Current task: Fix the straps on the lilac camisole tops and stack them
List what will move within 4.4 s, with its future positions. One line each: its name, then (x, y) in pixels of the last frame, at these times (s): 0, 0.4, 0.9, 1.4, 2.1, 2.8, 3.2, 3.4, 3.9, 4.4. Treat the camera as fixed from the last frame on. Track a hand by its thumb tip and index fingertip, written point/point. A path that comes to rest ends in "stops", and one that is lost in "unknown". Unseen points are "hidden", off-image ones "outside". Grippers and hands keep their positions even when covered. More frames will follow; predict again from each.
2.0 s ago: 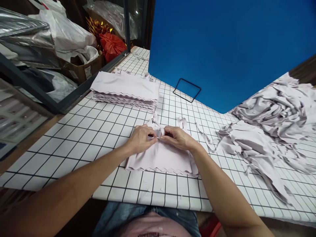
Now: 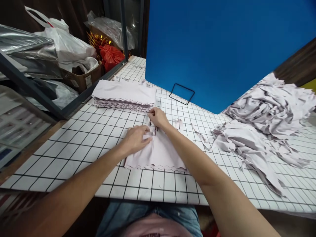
lilac camisole top: (157, 151) (162, 148) stops
lilac camisole top: (232, 136) (232, 136) (241, 139) (241, 140) (178, 149) (162, 171) (175, 171) (183, 173) (202, 161) (170, 147)
left hand: (153, 137)/(151, 132) (146, 160)/(155, 145) (155, 152)/(160, 143) (184, 163)/(181, 156) (191, 165)/(183, 151) (166, 154)/(158, 154) (170, 149)/(166, 152) (194, 151)/(189, 156) (169, 186)/(160, 173) (158, 151)/(158, 137)
right hand: (148, 113)/(150, 113) (174, 165)/(171, 147) (228, 140)/(224, 142) (228, 144)/(229, 147) (255, 109)/(240, 116) (192, 172)/(189, 172) (215, 191)/(208, 188) (203, 179)/(192, 157) outside/(288, 158) (213, 129)/(208, 136)

